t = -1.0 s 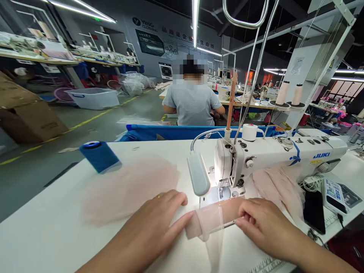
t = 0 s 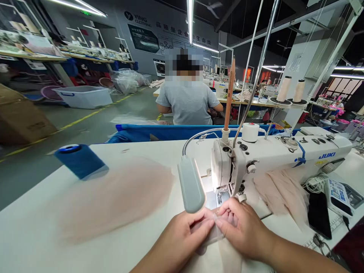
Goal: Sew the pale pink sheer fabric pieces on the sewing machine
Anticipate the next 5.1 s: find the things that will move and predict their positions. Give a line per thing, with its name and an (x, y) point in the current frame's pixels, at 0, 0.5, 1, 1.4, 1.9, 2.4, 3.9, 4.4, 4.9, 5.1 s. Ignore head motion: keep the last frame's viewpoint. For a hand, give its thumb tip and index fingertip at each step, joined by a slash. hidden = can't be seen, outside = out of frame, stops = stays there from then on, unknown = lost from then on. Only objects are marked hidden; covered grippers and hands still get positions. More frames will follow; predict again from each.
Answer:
pale pink sheer fabric piece: (219, 235) (218, 238) (218, 241) (218, 245) (218, 246) (219, 247) (224, 222) (226, 225) (220, 206) (221, 205)
left hand: (216, 221)/(216, 234) (219, 224)/(213, 234) (218, 226)/(209, 234) (216, 227)/(212, 227) (217, 227)/(204, 236) (216, 226)/(208, 237) (214, 220)/(220, 212) unknown
right hand: (218, 225)/(220, 219) (220, 223)/(222, 224) (221, 223)/(221, 226) (222, 223)/(223, 229) (223, 224)/(225, 232) (224, 223)/(224, 230) (230, 208)/(223, 210) (226, 242)/(224, 225) (234, 201)/(233, 204) (233, 200)/(235, 205)

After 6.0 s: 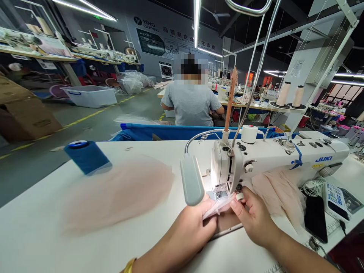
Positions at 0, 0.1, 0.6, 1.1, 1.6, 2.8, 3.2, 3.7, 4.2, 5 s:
pale pink sheer fabric piece: (219, 206) (219, 206) (219, 209) (220, 221) (222, 222) (220, 219) (220, 216) (218, 212) (218, 202) (224, 214)
left hand: (214, 219)/(213, 226) (216, 216)/(215, 224) (216, 217)/(217, 225) (213, 236)/(215, 252) (213, 224)/(218, 233) (210, 225)/(214, 237) (209, 221)/(217, 227) (209, 216)/(216, 225) (208, 208)/(214, 214) (217, 245)/(206, 249)
right hand: (231, 202)/(234, 207) (231, 202)/(234, 207) (232, 202)/(235, 207) (224, 252)/(234, 245) (228, 229)/(235, 232) (231, 226)/(232, 233) (233, 218)/(228, 224) (233, 216)/(227, 221) (231, 207)/(222, 204) (241, 205)/(238, 214)

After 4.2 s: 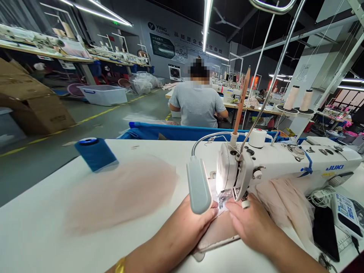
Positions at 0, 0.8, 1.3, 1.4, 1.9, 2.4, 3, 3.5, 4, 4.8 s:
pale pink sheer fabric piece: (222, 206) (228, 220) (224, 227) (224, 227) (225, 223) (224, 224) (222, 225) (221, 213) (222, 225) (222, 206)
left hand: (211, 212)/(217, 219) (220, 254)/(208, 258) (215, 236)/(216, 248) (215, 237)/(214, 249) (213, 222)/(220, 228) (212, 225)/(221, 232) (212, 223)/(217, 237) (217, 218)/(217, 221) (207, 227)/(212, 243) (211, 211)/(218, 211)
right hand: (234, 213)/(226, 209) (244, 212)/(241, 221) (237, 228)/(234, 238) (237, 228)/(232, 237) (241, 219)/(228, 217) (236, 225)/(225, 231) (232, 232)/(231, 241) (227, 214)/(226, 223) (229, 227)/(231, 235) (232, 212)/(225, 209)

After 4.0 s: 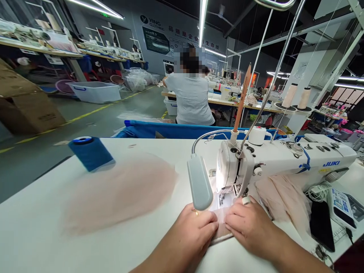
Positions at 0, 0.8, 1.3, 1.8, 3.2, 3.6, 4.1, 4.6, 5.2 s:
pale pink sheer fabric piece: (222, 221) (222, 203) (202, 226) (197, 233) (215, 225) (218, 225) (217, 225) (218, 227) (221, 228)
left hand: (208, 223)/(213, 239) (211, 208)/(218, 208) (198, 197)/(194, 215) (184, 225)/(181, 232) (218, 222)/(212, 232) (219, 219)/(209, 231) (223, 221)/(217, 221) (221, 221)/(208, 229) (213, 218)/(218, 230)
right hand: (229, 223)/(232, 231) (232, 208)/(224, 206) (224, 224)/(215, 225) (211, 256)/(200, 265) (219, 230)/(221, 218) (223, 220)/(225, 224) (225, 219)/(227, 226) (225, 220)/(226, 226) (226, 217)/(223, 224)

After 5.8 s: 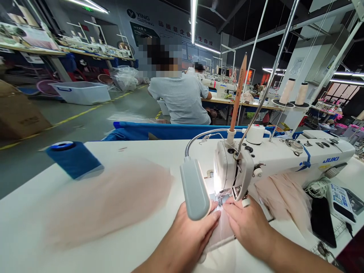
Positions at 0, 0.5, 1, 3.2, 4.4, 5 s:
left hand: (212, 219)/(220, 224) (216, 231)/(221, 217) (210, 224)/(213, 229) (210, 219)/(215, 228) (208, 228)/(212, 240) (211, 222)/(220, 232)
right hand: (232, 214)/(223, 213) (235, 215)/(224, 214) (229, 219)/(225, 226) (237, 219)/(229, 223) (237, 219)/(223, 222) (232, 225)/(224, 231)

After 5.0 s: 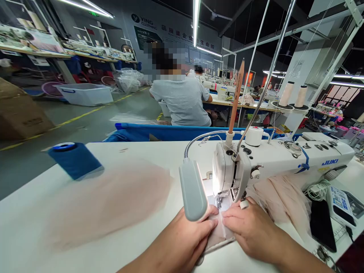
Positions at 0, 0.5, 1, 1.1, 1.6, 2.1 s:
pale pink sheer fabric piece: (221, 225) (221, 225) (222, 212) (223, 212) (221, 226) (221, 223)
left hand: (210, 224)/(218, 235) (209, 226)/(217, 235) (215, 232)/(219, 219) (219, 220)/(218, 217) (208, 233)/(213, 246) (210, 221)/(216, 229)
right hand: (230, 228)/(222, 234) (231, 225)/(223, 230) (228, 214)/(228, 223) (227, 213)/(227, 224) (222, 244)/(235, 241) (225, 228)/(231, 230)

